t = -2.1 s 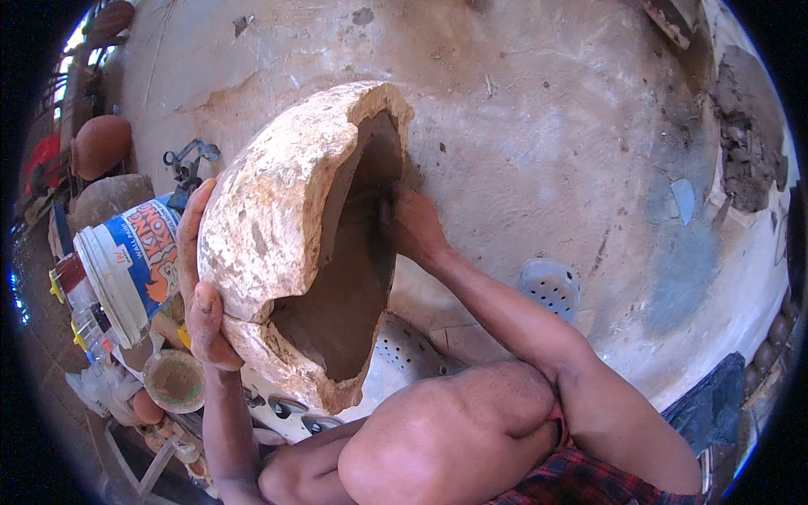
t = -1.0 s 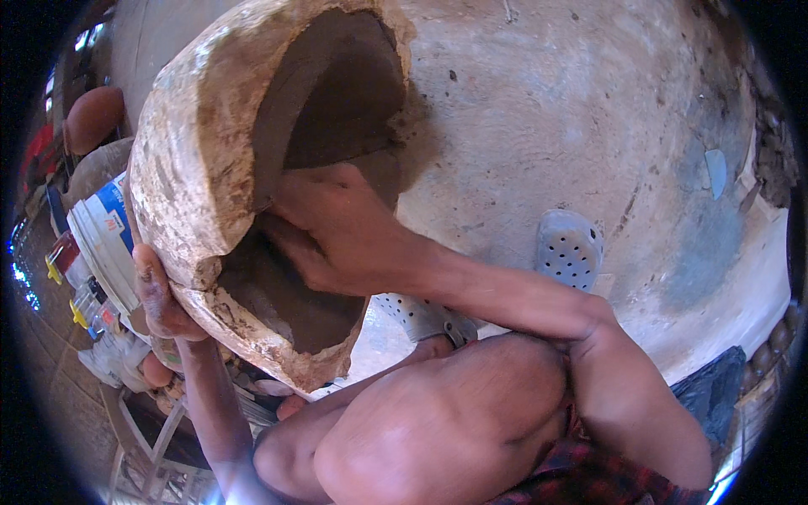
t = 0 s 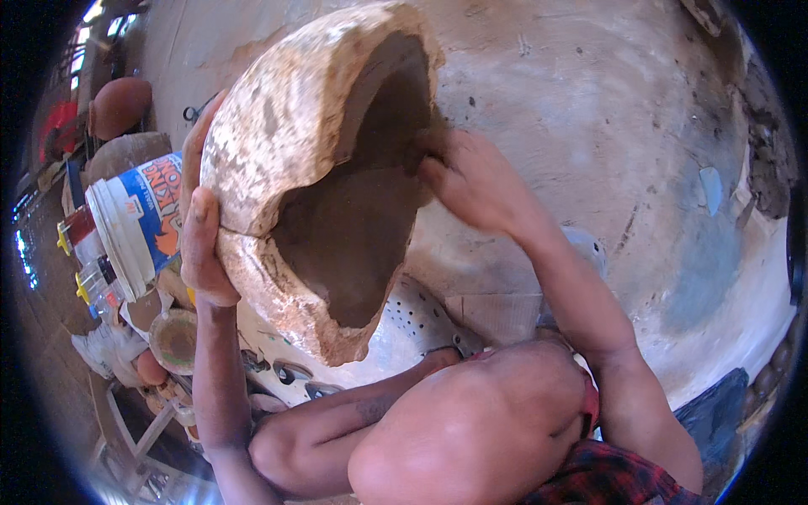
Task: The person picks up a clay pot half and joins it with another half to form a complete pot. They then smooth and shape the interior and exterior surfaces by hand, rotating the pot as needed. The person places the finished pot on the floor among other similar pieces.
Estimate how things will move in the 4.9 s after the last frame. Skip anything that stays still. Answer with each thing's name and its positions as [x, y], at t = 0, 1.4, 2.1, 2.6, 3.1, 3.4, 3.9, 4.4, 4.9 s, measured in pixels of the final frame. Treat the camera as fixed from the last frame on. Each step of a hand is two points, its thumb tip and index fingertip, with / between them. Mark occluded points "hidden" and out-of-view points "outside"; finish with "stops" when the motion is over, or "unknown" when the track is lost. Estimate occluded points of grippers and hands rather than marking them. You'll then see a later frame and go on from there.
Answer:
large joined plaster pot mold lined with clay: [318, 183] [284, 193] [315, 175] [314, 177] [312, 179] [311, 175] [311, 173] [307, 187] [311, 178]
left hand: [191, 200]/[220, 99] [155, 288]/[190, 222] [190, 197]/[217, 134] [200, 202]/[213, 128] [196, 211]/[210, 133] [188, 214]/[207, 136] [172, 211]/[208, 142] [169, 219]/[188, 175] [201, 206]/[213, 123]
right hand: [425, 172]/[419, 163] [311, 277]/[330, 262] [423, 194]/[433, 180] [359, 230]/[346, 196] [362, 254]/[320, 200] [377, 265]/[332, 212] [374, 240]/[331, 194] [433, 180]/[433, 162] [377, 198]/[367, 161]

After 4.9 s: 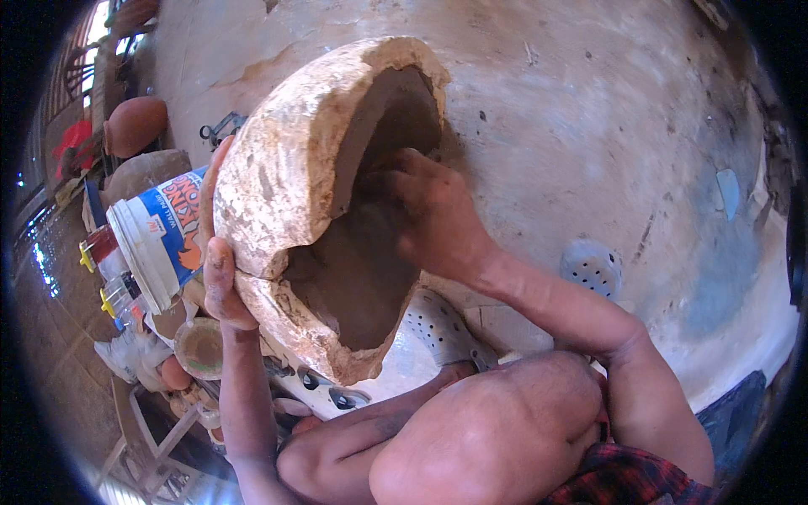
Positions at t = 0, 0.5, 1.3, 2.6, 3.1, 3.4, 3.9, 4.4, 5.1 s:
large joined plaster pot mold lined with clay: [322, 208] [317, 202] [321, 203] [325, 208] [325, 205] [327, 202] [324, 220] [313, 226] [316, 223]
left hand: [218, 246]/[225, 156] [189, 250]/[217, 193] [184, 241]/[214, 181] [209, 230]/[229, 140] [211, 243]/[224, 157] [223, 248]/[232, 151] [232, 242]/[251, 138] [252, 214]/[258, 126] [239, 217]/[255, 126]
right hand: [390, 220]/[379, 185] [330, 213]/[351, 205] [351, 201]/[363, 190] [386, 298]/[334, 246] [382, 260]/[327, 219] [414, 224]/[373, 191] [452, 202]/[436, 184] [445, 167]/[439, 150] [477, 188]/[485, 180]

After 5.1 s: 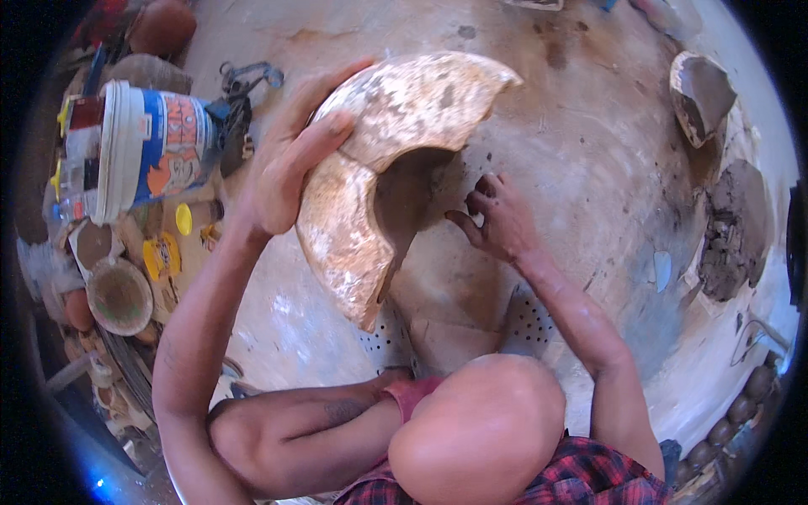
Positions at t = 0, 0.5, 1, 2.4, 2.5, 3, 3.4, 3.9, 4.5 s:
large joined plaster pot mold lined with clay: [385, 164] [390, 168] [388, 160] [391, 171] [396, 174] [351, 166] [352, 161] [359, 161] [362, 164]
left hand: [341, 119]/[363, 68] [337, 120]/[358, 64] [333, 123]/[357, 68] [337, 115]/[360, 68] [335, 115]/[349, 63] [259, 110]/[282, 100] [249, 105]/[279, 100] [264, 102]/[296, 96] [273, 97]/[301, 95]
right hand: [465, 212]/[472, 208] [420, 176]/[426, 154] [378, 173]/[374, 163] [502, 268]/[519, 260] [473, 260]/[486, 248] [374, 178]/[382, 140] [357, 199]/[354, 172] [411, 186]/[413, 152] [374, 227]/[365, 206]

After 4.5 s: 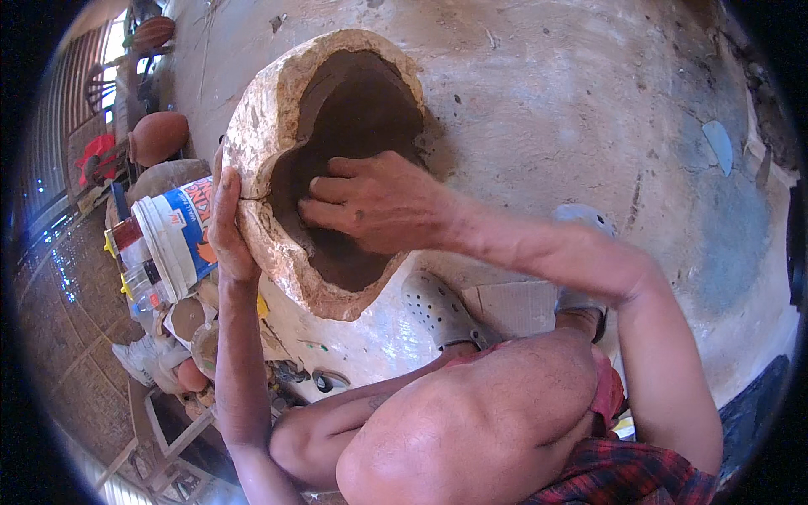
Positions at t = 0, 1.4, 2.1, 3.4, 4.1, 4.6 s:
left hand: [216, 171]/[245, 152] [216, 187]/[229, 168] [229, 173]/[245, 134] [235, 175]/[244, 128] [248, 183]/[254, 123] [255, 135]/[303, 118]
right hand: [336, 226]/[318, 213] [376, 195]/[388, 176] [388, 263]/[327, 210] [332, 162]/[376, 163] [435, 188]/[431, 177] [547, 189]/[539, 156]

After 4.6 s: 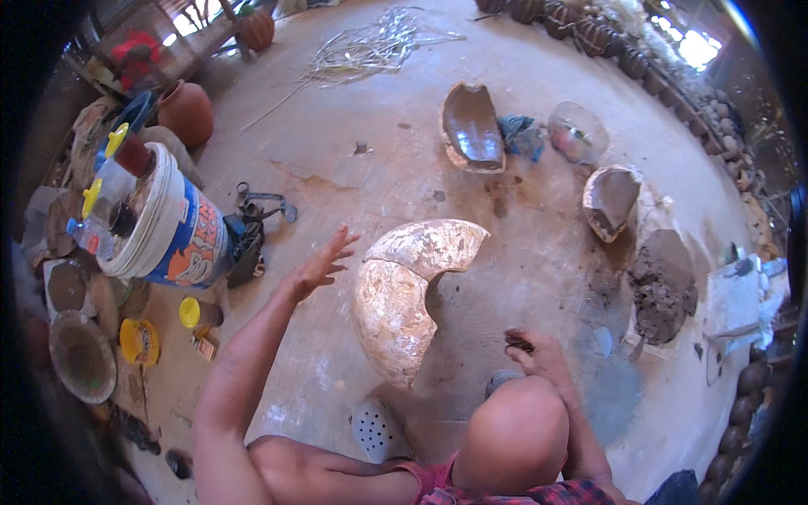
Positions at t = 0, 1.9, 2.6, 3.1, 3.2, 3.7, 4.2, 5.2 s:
left hand: [343, 225]/[355, 238] [280, 386]/[273, 381] [339, 451]/[329, 444] [344, 443]/[343, 422] [342, 449]/[343, 434] [350, 445]/[346, 441] [290, 480]/[286, 467] [512, 317]/[505, 317]
right hand: [511, 349]/[510, 331] [523, 238]/[520, 229] [519, 251]/[516, 246] [509, 297]/[506, 297] [507, 295]/[504, 296] [509, 290]/[504, 288] [536, 177]/[531, 181] [491, 89]/[494, 93]

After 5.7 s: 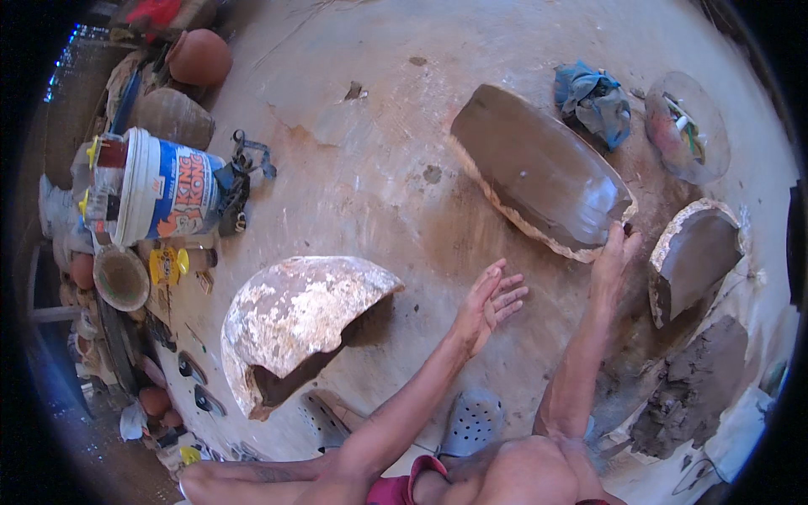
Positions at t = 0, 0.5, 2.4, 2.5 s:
long plaster mold section lined with wet clay: [543, 173] [534, 171] [569, 395] [569, 395]
left hand: [496, 269]/[503, 261] [517, 211]/[535, 211] [689, 426]/[709, 378] [707, 419]/[725, 372]
right hand: [618, 215]/[625, 218] [613, 197]/[612, 184] [557, 441]/[563, 447] [560, 440]/[565, 447]

